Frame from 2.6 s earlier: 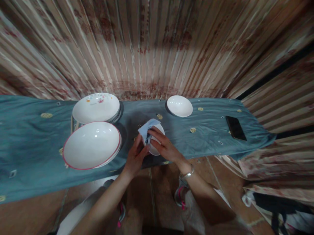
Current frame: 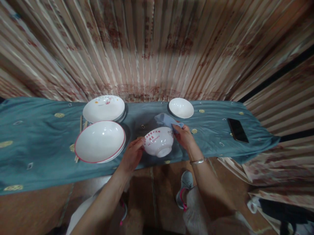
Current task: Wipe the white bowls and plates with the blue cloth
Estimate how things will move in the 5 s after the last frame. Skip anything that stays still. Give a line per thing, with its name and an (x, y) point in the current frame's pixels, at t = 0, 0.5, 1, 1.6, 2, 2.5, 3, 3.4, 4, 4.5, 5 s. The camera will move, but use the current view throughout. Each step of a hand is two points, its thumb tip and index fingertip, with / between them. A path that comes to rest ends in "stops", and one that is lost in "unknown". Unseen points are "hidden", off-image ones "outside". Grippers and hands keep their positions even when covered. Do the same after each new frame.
white bowl with red floral pattern: (158, 142) (153, 138) (152, 139) (153, 138) (152, 139) (154, 138) (155, 137) (158, 136) (158, 138) (155, 136) (153, 137)
light blue cloth: hidden (149, 133) (153, 131) (158, 128) (153, 132) (153, 131) (164, 128) (168, 127) (164, 125) (163, 123) (164, 127)

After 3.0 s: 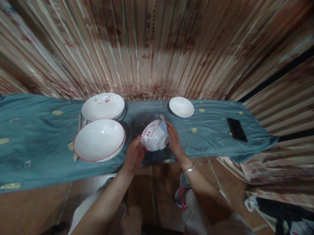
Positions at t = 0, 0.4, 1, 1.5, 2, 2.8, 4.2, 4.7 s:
light blue cloth: (164, 127) (168, 126) (164, 124) (163, 122) (164, 126) (161, 135) (149, 135) (148, 133)
left hand: (143, 136)/(148, 137) (146, 135)/(151, 138) (148, 135)/(150, 133) (144, 133)/(148, 134) (143, 131)/(147, 129) (142, 126)/(148, 125) (143, 130)/(152, 129) (141, 129)/(153, 127)
right hand: (168, 127)/(163, 121) (172, 126)/(166, 122) (170, 126)/(165, 119) (169, 127)/(164, 120) (170, 130)/(164, 124) (159, 146)/(165, 132) (151, 142)/(147, 132) (151, 137)/(149, 127)

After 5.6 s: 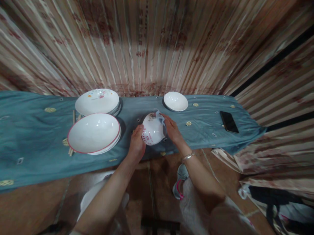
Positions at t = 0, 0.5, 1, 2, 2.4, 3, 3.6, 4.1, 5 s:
white bowl with red floral pattern: (153, 129) (148, 130) (147, 129) (148, 127) (149, 128) (151, 128) (149, 128) stops
light blue cloth: (161, 121) (158, 123) (157, 128) (146, 131) (149, 126) (157, 122) (159, 124) (156, 127) (154, 127)
left hand: (144, 124)/(145, 127) (138, 123)/(143, 119) (138, 122)/(142, 118) (137, 124)/(143, 121) (142, 122)/(146, 122) (144, 123)/(147, 123) (140, 122)/(144, 120) (137, 122)/(142, 119) (141, 122)/(146, 120)
right hand: (164, 118)/(158, 114) (163, 124)/(158, 119) (155, 137)/(161, 125) (146, 145)/(148, 130) (149, 136)/(151, 121) (162, 122)/(158, 117) (162, 128)/(161, 121) (156, 137)/(162, 124) (161, 139)/(155, 124)

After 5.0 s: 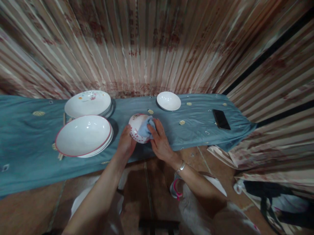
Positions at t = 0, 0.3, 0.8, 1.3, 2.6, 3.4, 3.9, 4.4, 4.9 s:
white bowl with red floral pattern: (141, 128) (142, 128) (142, 128) (142, 128) (142, 128) (143, 128) (145, 129) (145, 133) (146, 129)
light blue cloth: (147, 127) (150, 124) (152, 126) (150, 128) (150, 129) (153, 126) (152, 119) (143, 118) (155, 119)
left hand: (133, 123)/(138, 120) (134, 124)/(137, 123) (132, 122)/(136, 123) (134, 123)/(137, 122) (134, 123)/(137, 123) (134, 123)/(137, 126) (138, 126)/(141, 126) (140, 131)/(141, 135) (138, 129)/(139, 135)
right hand: (154, 139)/(147, 125) (157, 135)/(151, 120) (160, 137)/(151, 126) (157, 139)/(148, 125) (156, 139)/(148, 126) (155, 136)/(153, 123) (153, 132)/(151, 115) (148, 123)/(143, 115) (158, 116)/(152, 117)

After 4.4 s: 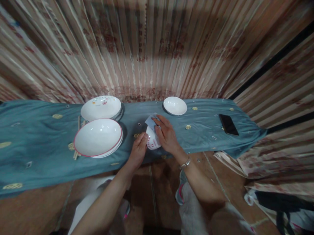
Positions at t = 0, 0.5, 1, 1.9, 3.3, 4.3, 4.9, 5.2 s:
white bowl with red floral pattern: (154, 136) (154, 132) (149, 131) (148, 126) (166, 114) (175, 105) stops
light blue cloth: (152, 121) (163, 123) (159, 126) (157, 127) (171, 130) (179, 118) (177, 117) (146, 126)
left hand: (149, 135)/(150, 138) (148, 133)/(148, 138) (140, 126)/(142, 127) (140, 124)/(141, 124) (158, 123)/(153, 115) (166, 109)/(166, 102) (166, 118)/(159, 108) (141, 128)/(133, 114)
right hand: (156, 127)/(152, 119) (165, 120)/(159, 121) (164, 126)/(158, 122) (155, 137)/(158, 124) (175, 121)/(173, 127) (181, 109)/(181, 117) (178, 110)/(179, 119) (146, 125)/(149, 133)

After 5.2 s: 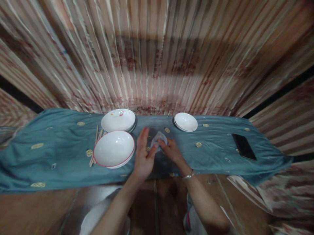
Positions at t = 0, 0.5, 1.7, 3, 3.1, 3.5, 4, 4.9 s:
light blue cloth: (158, 140) (137, 144) (173, 143) (160, 147) (158, 148) (153, 141) (163, 133) (165, 148)
white bowl with red rim: (114, 148) (114, 149) (150, 144) (160, 147) stops
right hand: (159, 139)/(161, 147) (131, 145)/(136, 145) (167, 145)/(166, 146) (162, 157)/(156, 154) (161, 158)/(154, 156) (153, 152)/(148, 144) (162, 146)/(156, 138) (167, 158)/(162, 158)

